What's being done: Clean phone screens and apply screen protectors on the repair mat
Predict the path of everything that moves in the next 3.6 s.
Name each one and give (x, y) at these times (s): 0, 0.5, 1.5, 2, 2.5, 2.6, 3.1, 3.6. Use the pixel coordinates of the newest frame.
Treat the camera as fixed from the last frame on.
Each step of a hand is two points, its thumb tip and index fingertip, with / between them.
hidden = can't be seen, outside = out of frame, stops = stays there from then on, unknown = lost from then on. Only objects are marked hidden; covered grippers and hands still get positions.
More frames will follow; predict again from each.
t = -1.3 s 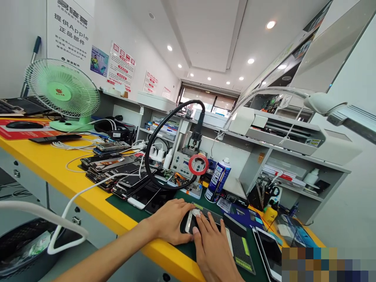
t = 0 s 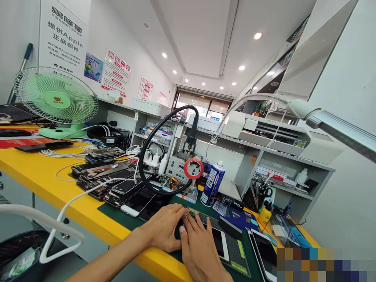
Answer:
small white cleaning wipe: (186, 217) (184, 221) (178, 231) (192, 237) (209, 244) (211, 243) (221, 249) (219, 236)
left hand: (183, 239)/(191, 213) (181, 241)/(192, 212) (177, 245)/(193, 217) (177, 244)/(190, 214) (185, 240)/(192, 213) (186, 240)/(193, 213) stops
right hand: (181, 226)/(182, 214) (180, 239)/(178, 223) (173, 246)/(174, 234) unknown

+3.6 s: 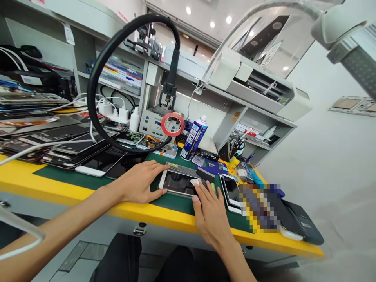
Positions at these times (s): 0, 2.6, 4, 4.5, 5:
small white cleaning wipe: (195, 183) (195, 176) (201, 185) (203, 188) (198, 189)
right hand: (195, 197)/(194, 184) (187, 190)/(192, 176) (197, 203)/(197, 185) (199, 208)/(199, 189) (194, 209)/(194, 190)

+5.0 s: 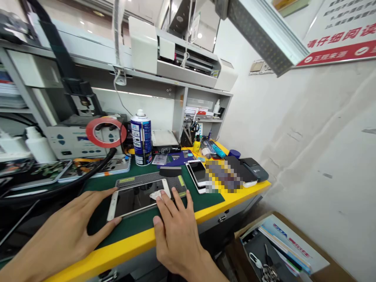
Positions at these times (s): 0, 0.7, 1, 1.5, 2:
small white cleaning wipe: (157, 195) (106, 217) (95, 217) (99, 203) (108, 193)
left hand: (117, 217)/(116, 190) (100, 224)/(114, 193) (101, 216)/(115, 191) (95, 215)/(112, 191) (98, 208)/(110, 186)
right hand: (156, 221)/(153, 199) (106, 248)/(105, 220) (91, 249)/(93, 221) (93, 230)/(97, 207) (98, 217)/(107, 195)

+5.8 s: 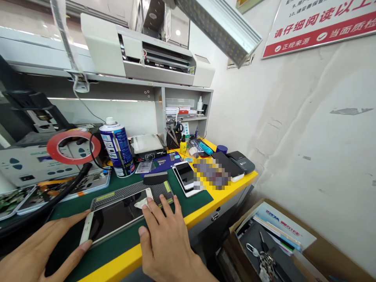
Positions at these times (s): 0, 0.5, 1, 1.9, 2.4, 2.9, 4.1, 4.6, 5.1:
small white cleaning wipe: (141, 204) (139, 205) (139, 208) (136, 210) (134, 211) (135, 210) (65, 248) (70, 231) (72, 222)
right hand: (142, 230)/(139, 206) (141, 232)/(138, 209) (142, 235)/(138, 212) (141, 236)/(135, 215) (137, 234)/(132, 211) (132, 240)/(134, 210) outside/(65, 251) (58, 265)/(73, 230) (57, 254)/(73, 221)

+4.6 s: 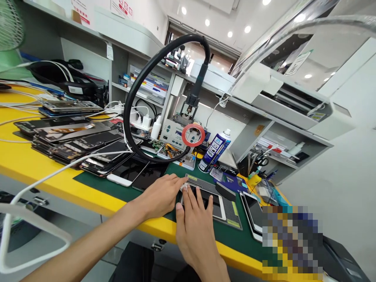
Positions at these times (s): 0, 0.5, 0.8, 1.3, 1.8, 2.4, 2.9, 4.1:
small white cleaning wipe: (184, 187) (188, 183) (195, 184) (212, 191) (217, 194) (221, 204) (219, 207) (211, 205)
right hand: (179, 204)/(182, 187) (182, 197)/(185, 182) (190, 198)/(193, 184) (208, 204)/(211, 190) (213, 207)/(216, 193) (217, 223)/(220, 203) (211, 226)/(216, 205) (207, 223)/(208, 203)

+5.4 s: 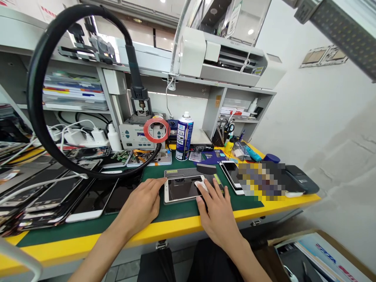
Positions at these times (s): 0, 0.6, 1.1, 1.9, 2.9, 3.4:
left hand: (157, 192)/(167, 179) (189, 207)/(198, 194) (188, 205)/(196, 196) stops

